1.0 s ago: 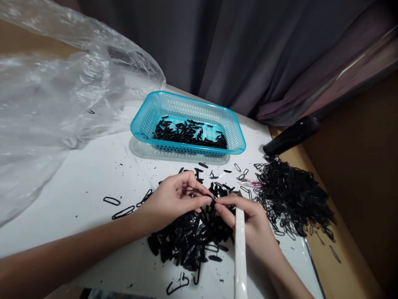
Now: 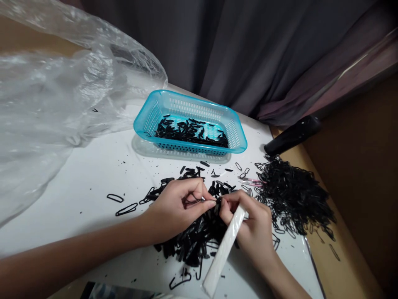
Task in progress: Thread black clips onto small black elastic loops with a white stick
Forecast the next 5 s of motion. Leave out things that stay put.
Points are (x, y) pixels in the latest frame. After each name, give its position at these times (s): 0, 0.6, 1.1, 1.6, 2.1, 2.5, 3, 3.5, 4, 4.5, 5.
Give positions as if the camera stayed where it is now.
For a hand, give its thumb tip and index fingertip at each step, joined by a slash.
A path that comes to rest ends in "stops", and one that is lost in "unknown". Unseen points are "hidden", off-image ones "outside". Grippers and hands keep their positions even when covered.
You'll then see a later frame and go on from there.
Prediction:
white stick tool: (225, 248) (229, 248) (220, 248) (224, 250) (241, 250) (234, 252) (239, 251) (246, 246) (249, 243) (281, 237) (295, 238)
small black clip: (218, 200) (217, 197) (217, 203) (217, 211) (221, 207) (219, 205) (221, 203) (219, 206) (217, 200) (211, 192) (217, 204)
left hand: (212, 201)/(189, 203) (213, 197)/(201, 195) (210, 206)/(212, 217) (209, 212)/(209, 226) (213, 206)/(219, 213) (212, 204)/(218, 212) (221, 200)/(214, 209) (209, 201)/(206, 210) (217, 200)/(216, 204) (218, 193)/(213, 200) (218, 206)/(213, 206)
right hand: (223, 202)/(221, 207) (223, 201)/(221, 206) (220, 205)/(219, 210) (220, 208)/(219, 214) (221, 212)/(225, 218) (221, 210)/(227, 216) (223, 212)/(228, 218) (221, 213)/(226, 221) (222, 207)/(223, 214) (260, 194)/(231, 186) (226, 205)/(225, 204)

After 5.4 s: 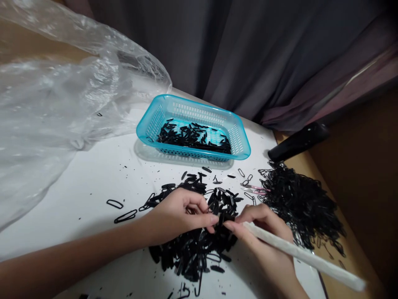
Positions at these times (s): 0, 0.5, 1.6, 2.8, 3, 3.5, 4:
white stick tool: (298, 253) (282, 234) (293, 254) (291, 204) (269, 208) (240, 220) (258, 211)
left hand: (221, 221)/(210, 229) (219, 219)/(209, 225) (216, 221)/(209, 224) (214, 198)/(209, 208) (215, 197)/(212, 204) (217, 205)/(214, 201) (215, 213)/(216, 208)
right hand: (227, 222)/(233, 226) (233, 215)/(230, 205) (230, 228)/(219, 220) (259, 191)/(250, 194) (240, 203)/(231, 211) (213, 225)/(207, 227) (229, 206)/(220, 210)

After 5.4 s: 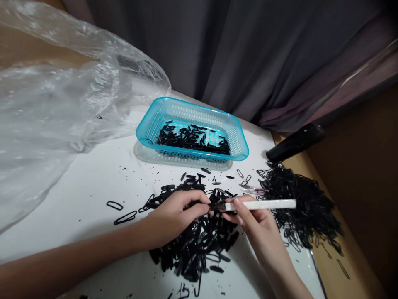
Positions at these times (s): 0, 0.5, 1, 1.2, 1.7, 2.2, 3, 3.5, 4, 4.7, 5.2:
white stick tool: (259, 204) (275, 222) (259, 209) (260, 208) (283, 223) (273, 224) (277, 242) (280, 259) (287, 213) (263, 211) (267, 218)
small black clip: (214, 207) (216, 207) (211, 212) (211, 214) (217, 210) (214, 206) (211, 205) (212, 205) (197, 207) (216, 208) (216, 212)
left hand: (210, 206)/(209, 216) (213, 205)/(210, 215) (202, 204)/(214, 209) (205, 206)/(217, 218) (211, 212)/(212, 225) (210, 212)/(214, 225) (205, 211)/(200, 227) (207, 209)/(207, 227) (205, 209)/(207, 223) (213, 209)/(216, 205) (211, 211)/(210, 216)
right hand: (235, 198)/(228, 204) (234, 210)/(228, 215) (229, 206)/(223, 212) (229, 207)/(223, 213) (241, 208)/(232, 211) (232, 212)/(223, 210) (224, 221)/(215, 214) (226, 219)/(217, 211) (251, 194)/(242, 194) (234, 204)/(224, 207) (230, 208)/(221, 210)

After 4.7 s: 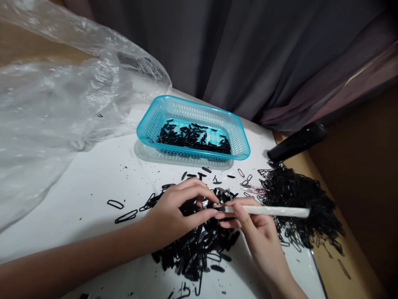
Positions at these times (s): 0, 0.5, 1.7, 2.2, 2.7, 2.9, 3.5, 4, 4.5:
white stick tool: (266, 211) (269, 218) (284, 233) (282, 230) (293, 255) (293, 263) (273, 213) (266, 203) (286, 197)
left hand: (214, 208)/(217, 204) (212, 210)/(211, 216) (215, 209)/(209, 215) (212, 208)/(213, 213) (211, 209)/(211, 217) (211, 209)/(210, 219) (212, 208)/(207, 214) (211, 207)/(204, 213) (208, 203)/(201, 210)
right hand: (236, 204)/(225, 206) (232, 207)/(222, 209) (242, 215)/(233, 213) (236, 214)/(228, 209) (231, 225)/(223, 213) (230, 225)/(223, 214) (244, 198)/(234, 200) (247, 192)/(242, 193) (271, 180)/(264, 182)

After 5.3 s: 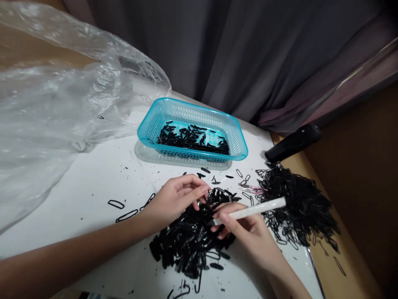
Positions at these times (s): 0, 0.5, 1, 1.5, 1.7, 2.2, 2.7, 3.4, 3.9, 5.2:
white stick tool: (250, 211) (260, 205) (282, 215) (275, 227) (278, 229) (290, 242) (289, 255) (278, 262) (284, 234) (260, 204)
left hand: (214, 188)/(208, 193) (214, 214)/(210, 204) (214, 213)/(211, 214) (216, 213)/(214, 215) (216, 212)/(212, 217) (215, 212)/(209, 217) (215, 213)/(210, 219) (214, 213)/(208, 217) (212, 207)/(207, 215) (209, 207)/(213, 217)
right hand: (220, 215)/(214, 221) (231, 207)/(225, 211) (242, 204)/(234, 207) (231, 217)/(221, 209) (232, 218)/(222, 210) (235, 221)/(226, 211) (229, 222)/(219, 210) (229, 224)/(221, 213) (238, 218)/(226, 211) (240, 196)/(228, 199)

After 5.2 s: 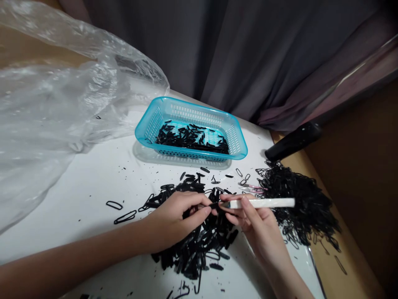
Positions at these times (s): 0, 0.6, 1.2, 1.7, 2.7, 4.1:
white stick tool: (260, 203) (284, 247) (275, 262) (262, 264) (277, 261) (273, 206)
left hand: (209, 207)/(212, 217) (210, 209)/(202, 230) (208, 209)/(202, 227) (207, 208)/(203, 227) (216, 206)/(202, 227) (212, 207)/(219, 208)
right hand: (239, 196)/(228, 199) (229, 222)/(218, 212) (224, 224)/(212, 212) (224, 222)/(215, 210) (228, 223)/(218, 212) (245, 199)/(236, 209)

